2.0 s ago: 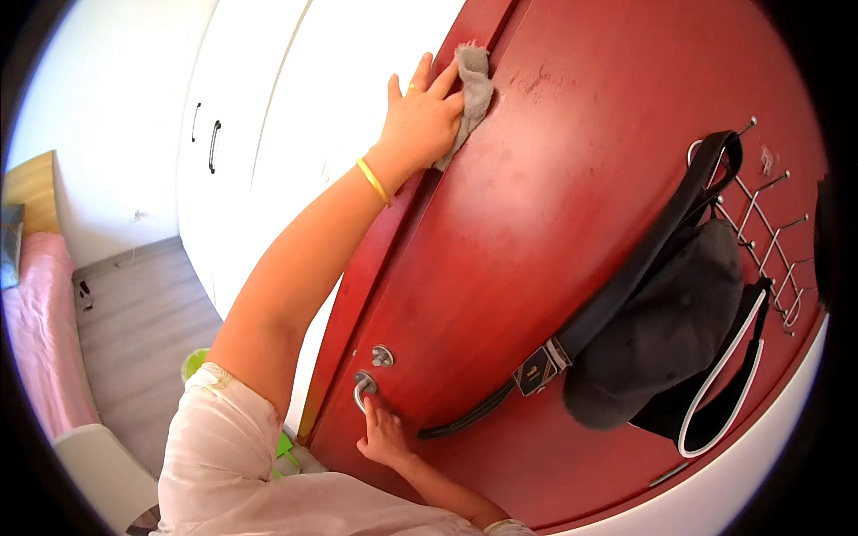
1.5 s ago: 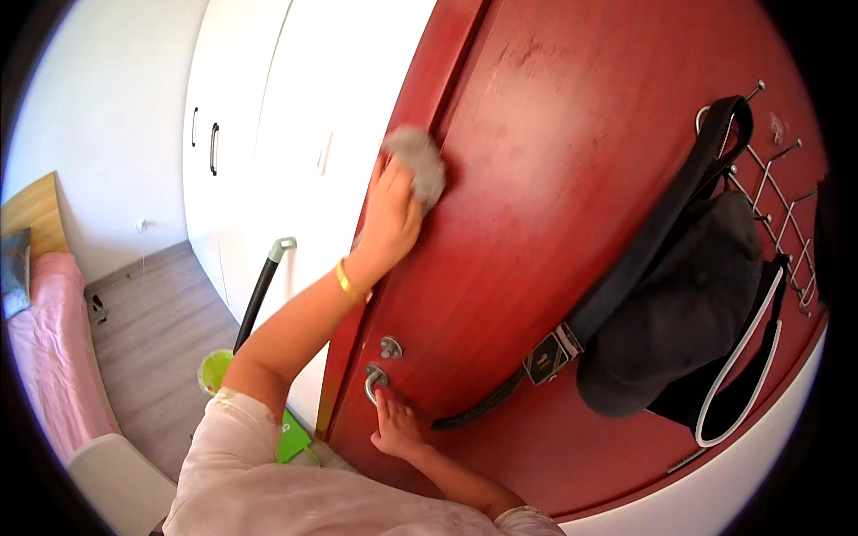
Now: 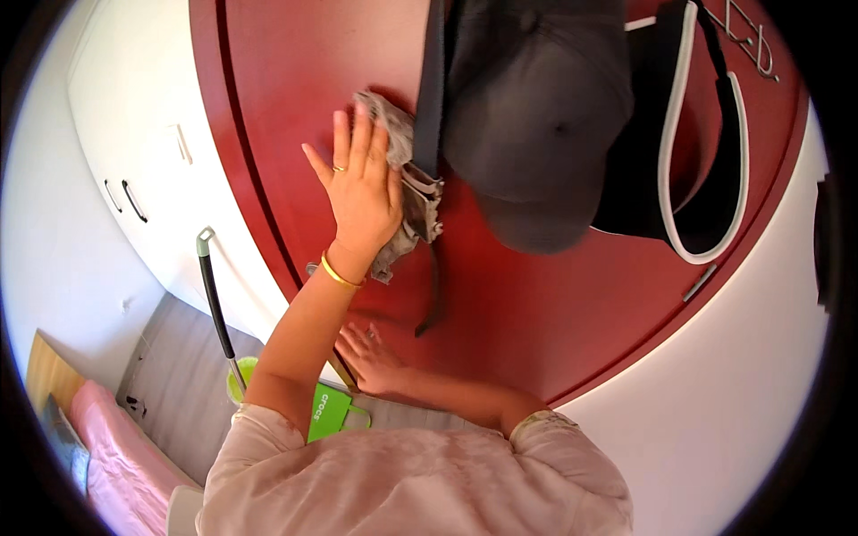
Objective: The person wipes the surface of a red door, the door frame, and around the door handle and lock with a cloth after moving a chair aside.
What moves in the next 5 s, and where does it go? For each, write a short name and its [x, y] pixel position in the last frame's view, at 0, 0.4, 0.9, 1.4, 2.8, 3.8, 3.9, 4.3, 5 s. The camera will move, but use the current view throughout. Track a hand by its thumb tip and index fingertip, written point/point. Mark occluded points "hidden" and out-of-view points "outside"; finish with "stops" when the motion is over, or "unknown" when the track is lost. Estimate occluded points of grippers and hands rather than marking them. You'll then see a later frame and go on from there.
gray cleaning cloth: [398, 181] [498, 303] [565, 272] [610, 275] [616, 303] [653, 341] [682, 314] [583, 344] [529, 350]
left hand: [395, 175]/[386, 134] [470, 312]/[485, 297] [550, 290]/[551, 268] [586, 293]/[599, 269] [564, 279]/[567, 238] [558, 273]/[554, 233] [558, 272]/[554, 231] [563, 263]/[561, 228] [442, 402]/[430, 376]
right hand: [359, 370]/[340, 334] [443, 399]/[433, 365] [540, 358]/[546, 330] [545, 316]/[593, 286] [586, 309]/[609, 291] [650, 331]/[663, 335] [673, 314]/[688, 312] [567, 349]/[573, 339] [529, 358]/[523, 348]

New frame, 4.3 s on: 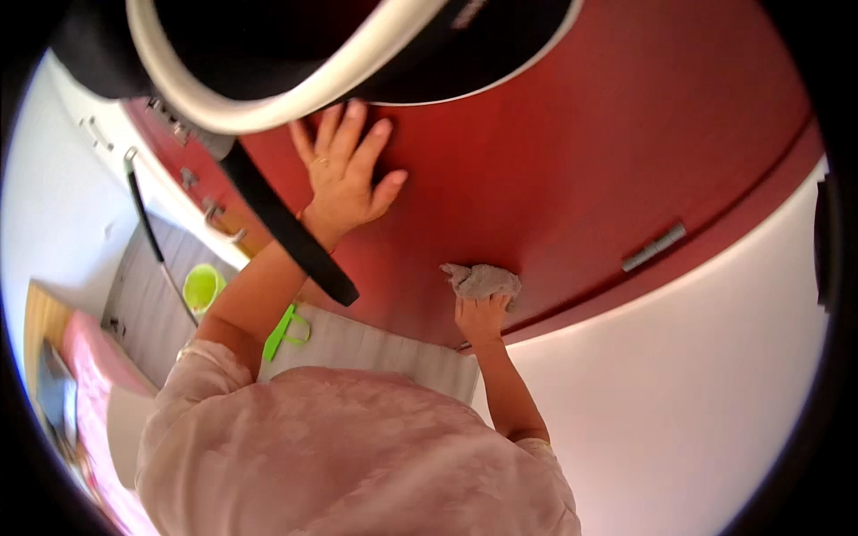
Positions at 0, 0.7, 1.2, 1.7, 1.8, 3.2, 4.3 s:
gray cleaning cloth: [484, 283] [418, 276] [329, 220] [321, 213] [311, 222] [271, 263] [249, 253]
left hand: [398, 168]/[383, 118] [324, 320]/[310, 290] [289, 444]/[274, 440] [284, 420]/[273, 421] [282, 421]/[271, 422] [270, 416]/[254, 416] [272, 419]/[257, 418]
right hand: [462, 285]/[471, 273] [418, 286]/[411, 273] [335, 231]/[332, 213] [314, 227]/[311, 202] [306, 237]/[303, 216] [269, 266]/[262, 256] [255, 256]/[245, 249]

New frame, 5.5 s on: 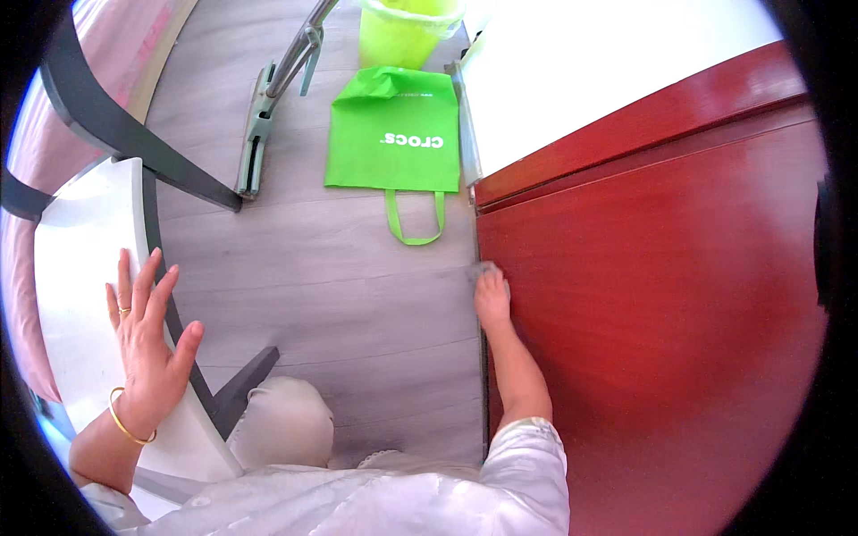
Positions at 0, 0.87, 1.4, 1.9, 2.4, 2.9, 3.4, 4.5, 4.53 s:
gray cleaning cloth: [483, 273] [539, 312] [530, 335] hidden hidden [698, 241] hidden [487, 349] [482, 345]
left hand: [197, 318]/[169, 272] [186, 310]/[164, 263] [197, 295]/[173, 243] [504, 341]/[506, 274] [695, 364]/[714, 304] [607, 338]/[624, 285] [719, 400]/[769, 353] [725, 395]/[776, 378] [724, 395]/[775, 375]
right hand: [480, 279]/[482, 266] [535, 328]/[543, 305] [526, 346]/[537, 322] unknown

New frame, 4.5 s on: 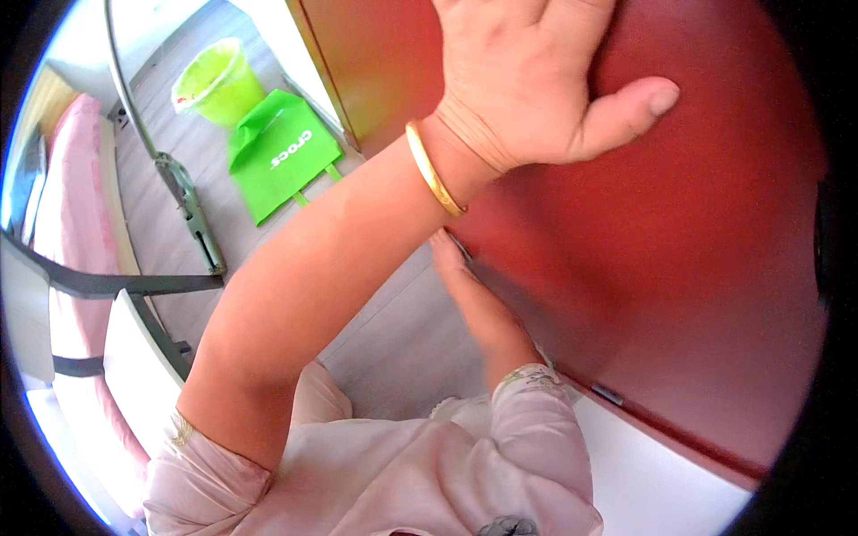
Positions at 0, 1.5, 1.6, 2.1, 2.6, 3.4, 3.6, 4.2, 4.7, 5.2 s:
gray cleaning cloth: [460, 248] [539, 349] [543, 350] [545, 355] [571, 358] [638, 422] [741, 471] [603, 402] [549, 369] [582, 380]
left hand: [612, 52]/outside [614, 40]/outside [622, 45]/outside [620, 37]/outside [608, 35]/outside [598, 26]/outside [603, 30]/outside [598, 21]/outside [601, 18]/outside unknown
right hand: [431, 248]/[424, 227] [557, 352]/[557, 338] [562, 351]/[562, 337] [557, 351]/[561, 340] [594, 361]/[590, 348] [641, 398]/[665, 413] unknown

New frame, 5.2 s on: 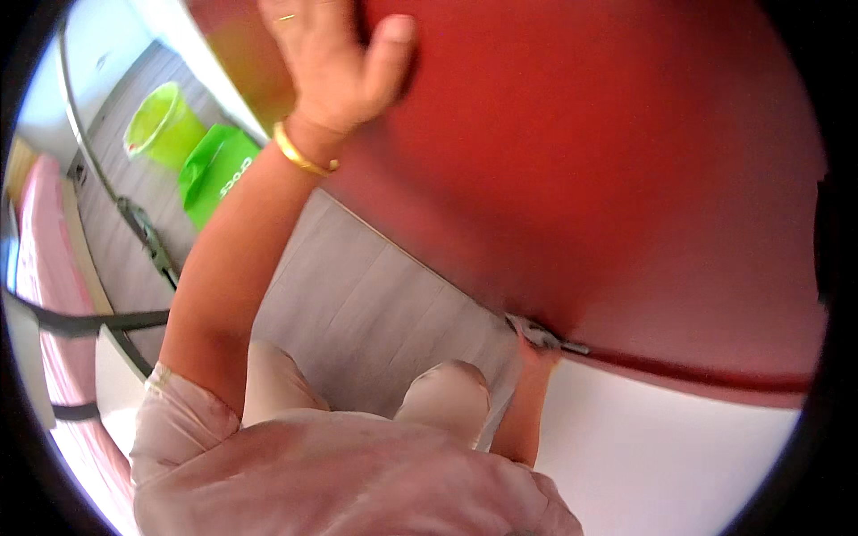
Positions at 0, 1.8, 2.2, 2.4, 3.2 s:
gray cleaning cloth: [536, 334] [621, 233] [442, 159] [420, 100] [702, 79]
left hand: [398, 13]/outside [416, 39]/outside [367, 83]/[325, 10] [433, 209]/[390, 126] [662, 124]/[703, 34]
right hand: [549, 326]/[544, 310] [571, 266]/[610, 249] [431, 195]/[430, 180] [432, 159]/[437, 139] [650, 208]/[712, 177]

